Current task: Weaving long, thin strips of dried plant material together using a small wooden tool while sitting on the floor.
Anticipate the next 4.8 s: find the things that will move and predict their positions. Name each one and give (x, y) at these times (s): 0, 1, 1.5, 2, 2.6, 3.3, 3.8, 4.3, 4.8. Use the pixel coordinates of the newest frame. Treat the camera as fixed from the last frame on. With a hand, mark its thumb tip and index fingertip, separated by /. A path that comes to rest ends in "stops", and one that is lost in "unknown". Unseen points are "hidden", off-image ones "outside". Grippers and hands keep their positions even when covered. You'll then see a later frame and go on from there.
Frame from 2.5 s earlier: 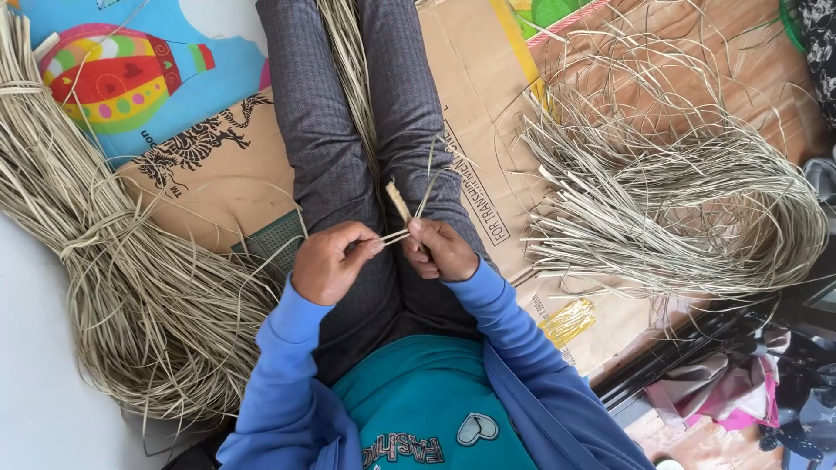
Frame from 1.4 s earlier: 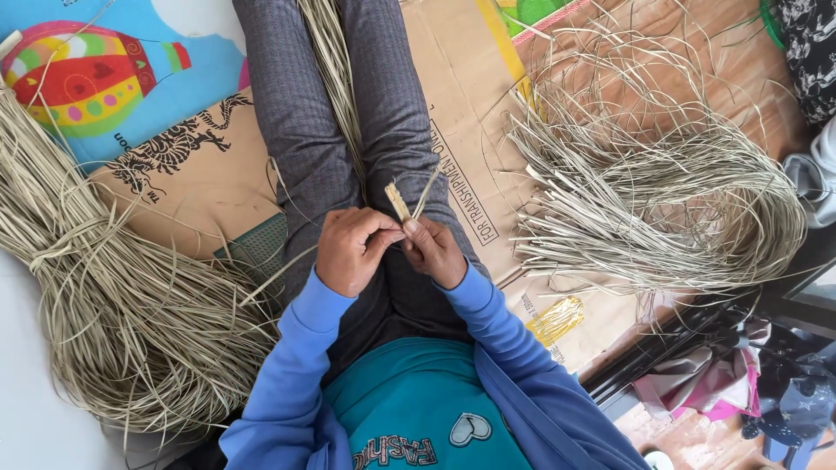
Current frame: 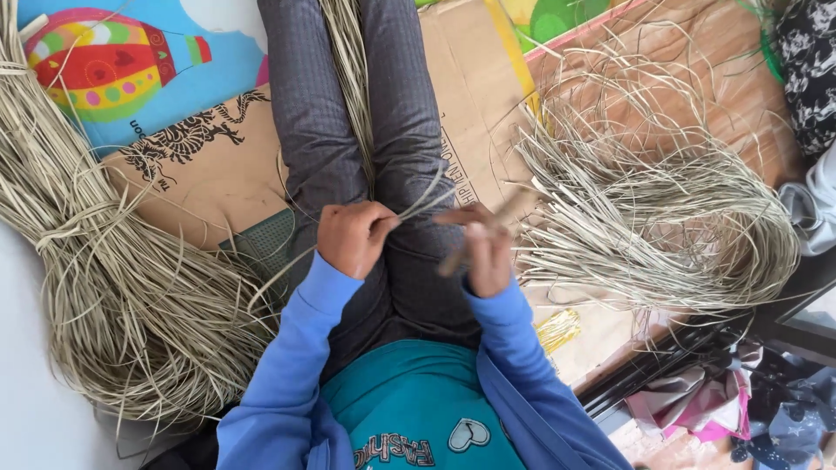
small flat wooden tool: (489, 230) (485, 148) (466, 209) (606, 189) (469, 229) (621, 209) (754, 246) (561, 202) (436, 234)
pair of long thin dried plant strips: (418, 206) (436, 214) (453, 191) (450, 205) (433, 229) (452, 204) (469, 204) (377, 50) (370, 95)
left hand: (396, 216)/(392, 222) (399, 255)/(393, 258) (406, 248)/(401, 244) (330, 237)/(332, 229) (390, 235)/(398, 223) (292, 228)/(292, 217) unknown
right hand: (479, 226)/(456, 228) (475, 142)/(481, 167) (441, 237)/(432, 217) (589, 181)/(574, 173) (461, 246)/(459, 226) (619, 198)/(623, 198) (757, 226)/(752, 223) (555, 213)/(551, 197) (419, 255)/(400, 265)

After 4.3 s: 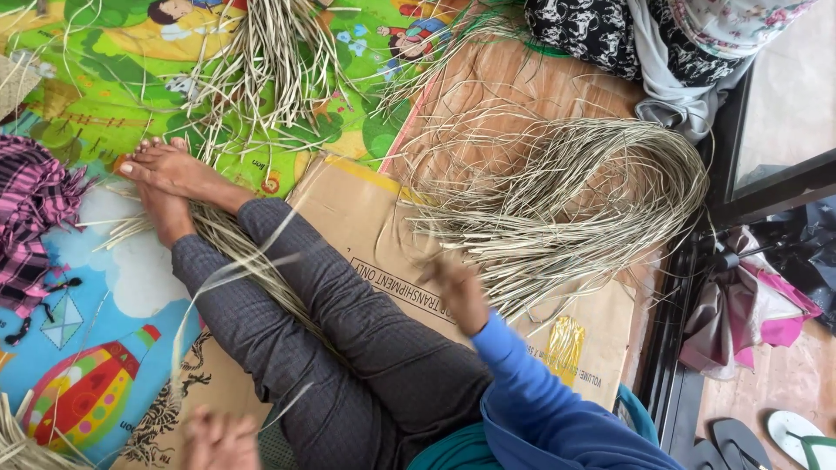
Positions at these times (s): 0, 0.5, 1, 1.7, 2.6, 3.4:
small flat wooden tool: (438, 272) (363, 360) (385, 334) (405, 324) (504, 225) (367, 331)
pair of long thin dried plant strips: (242, 268) (239, 306) (272, 344) (316, 350) (306, 325) (318, 345)
left hand: (213, 413)/(223, 399) (252, 375)/(270, 374) (261, 361)/(275, 335) (254, 375)/(258, 370) (213, 385)/(215, 381) (327, 356)/(330, 358)
right hand: (441, 281)/(426, 274) (356, 389)/(350, 406) (368, 363)/(364, 355) (398, 340)/(395, 336) (493, 239)/(508, 225) (351, 344)/(347, 356)

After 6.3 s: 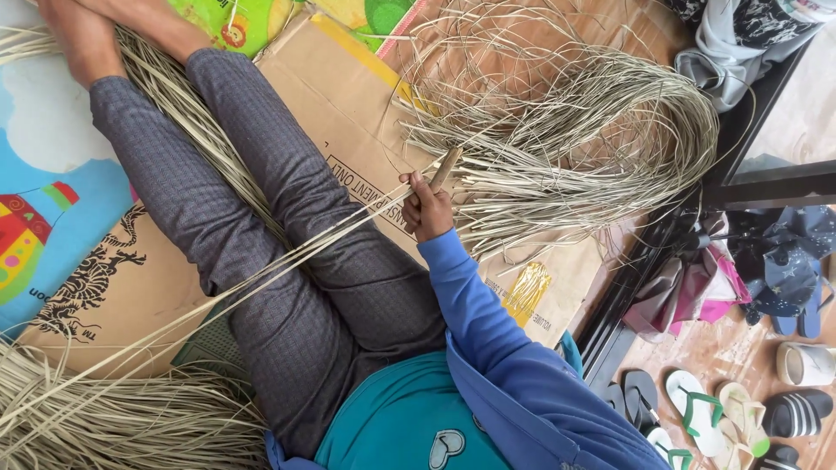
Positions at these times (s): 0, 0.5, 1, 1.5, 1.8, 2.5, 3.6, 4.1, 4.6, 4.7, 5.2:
small flat wooden tool: (439, 176) (449, 170) (518, 135) (394, 207) (364, 214) (364, 234) (427, 195) (449, 193) (456, 193) (465, 187) (491, 178)
pair of long thin dried plant strips: (248, 281) (241, 290) (283, 259) (304, 206) (327, 223) (335, 232) (228, 299) (228, 299) (233, 294) (231, 289) (236, 285)
right hand: (416, 173)/(403, 179) (430, 166)/(417, 174) (497, 136)/(488, 141) (379, 217)/(368, 233) (343, 227)/(344, 245) (347, 249)/(340, 253) (420, 177)/(409, 176) (441, 174)/(431, 171) (451, 174)/(437, 172) (452, 173)/(441, 171) (486, 156)/(478, 158)

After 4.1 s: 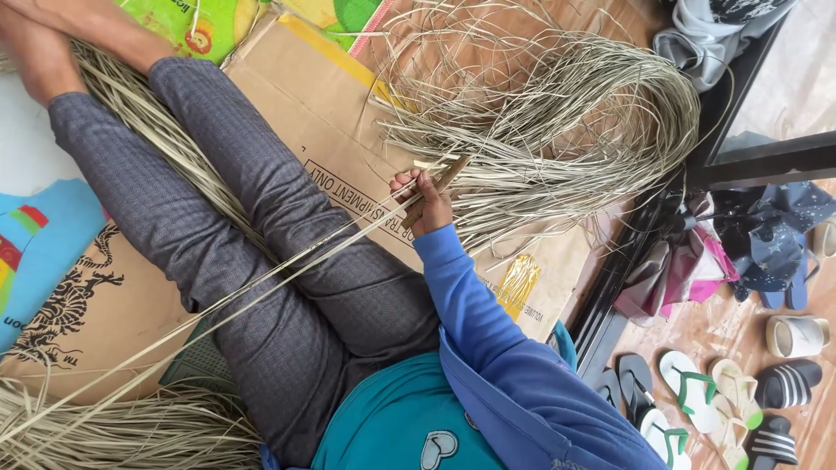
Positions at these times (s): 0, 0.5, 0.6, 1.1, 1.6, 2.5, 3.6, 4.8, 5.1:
small flat wooden tool: (435, 191) (442, 191) (451, 184) (476, 174) (504, 171) (502, 149) (313, 317) (335, 287) (308, 277)
pair of long thin dried plant strips: (216, 313) (221, 308) (219, 303) (220, 300) (251, 287) (232, 253) (289, 280) (163, 335) (150, 205)
right hand: (427, 172)/(416, 170) (436, 172)/(422, 170) (437, 171)/(425, 169) (470, 152)/(463, 154) (506, 145)/(497, 144) (485, 181)/(489, 163) (287, 313)/(274, 326) (324, 307)/(326, 319) (289, 280)/(285, 295)

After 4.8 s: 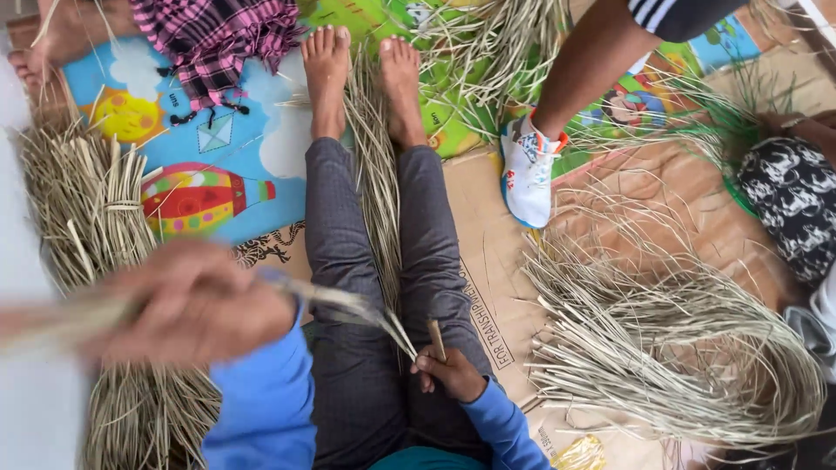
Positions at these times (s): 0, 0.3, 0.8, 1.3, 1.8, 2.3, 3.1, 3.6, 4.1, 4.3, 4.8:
small flat wooden tool: (438, 347) (426, 327) (420, 324) (417, 332) (421, 342) (456, 328) (458, 324) (458, 327) (456, 323) (455, 323) (480, 305)
pair of long thin dried plant strips: (353, 305) (373, 218) (393, 224) (388, 238) (385, 266) hidden hidden hidden hidden hidden hidden
left hand: (160, 287)/(70, 300) (362, 85)/(334, 56) (364, 248)/(352, 228) (390, 338)/(390, 324) (402, 309)/(406, 316) (399, 327)/(386, 318) (387, 330)/(378, 325) (395, 344)/(394, 338) (404, 358)/(404, 336) (413, 352)/(411, 319) (403, 347)/(401, 319)
right hand: (421, 359)/(415, 369) (411, 320)/(401, 330) (405, 312)/(398, 321) (403, 314)/(397, 328) (403, 332)/(399, 347) (441, 317)/(429, 322) (444, 313)/(430, 319) (446, 315)/(431, 320) (442, 314)/(427, 316) (443, 312)/(428, 314) (467, 307)/(477, 307)

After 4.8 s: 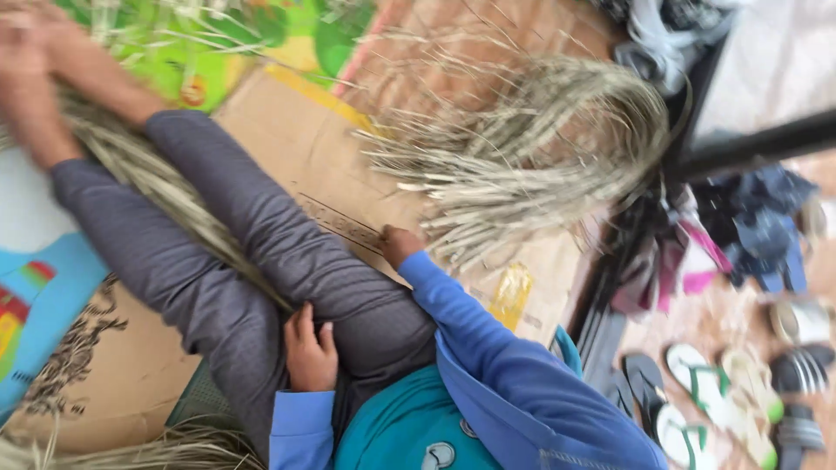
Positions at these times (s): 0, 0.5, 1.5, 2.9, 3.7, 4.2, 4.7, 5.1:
small flat wooden tool: (387, 238) (427, 196) (438, 224) (464, 206) (446, 246) (445, 287) (452, 283) (468, 268)
left hand: (329, 330)/(310, 308) (325, 332)/(307, 310) (325, 333)/(308, 314) (324, 319)/(312, 305) (352, 306)/(348, 292) (439, 247)/(445, 228) (445, 253)/(443, 247) (452, 255)/(450, 252)
right hand: (376, 247)/(386, 240) (425, 202)/(428, 196) (447, 227)/(431, 211) (472, 209)/(464, 193) (446, 243)/(446, 240) (439, 285)/(435, 276) (446, 279)/(444, 276) (459, 269)/(457, 267)

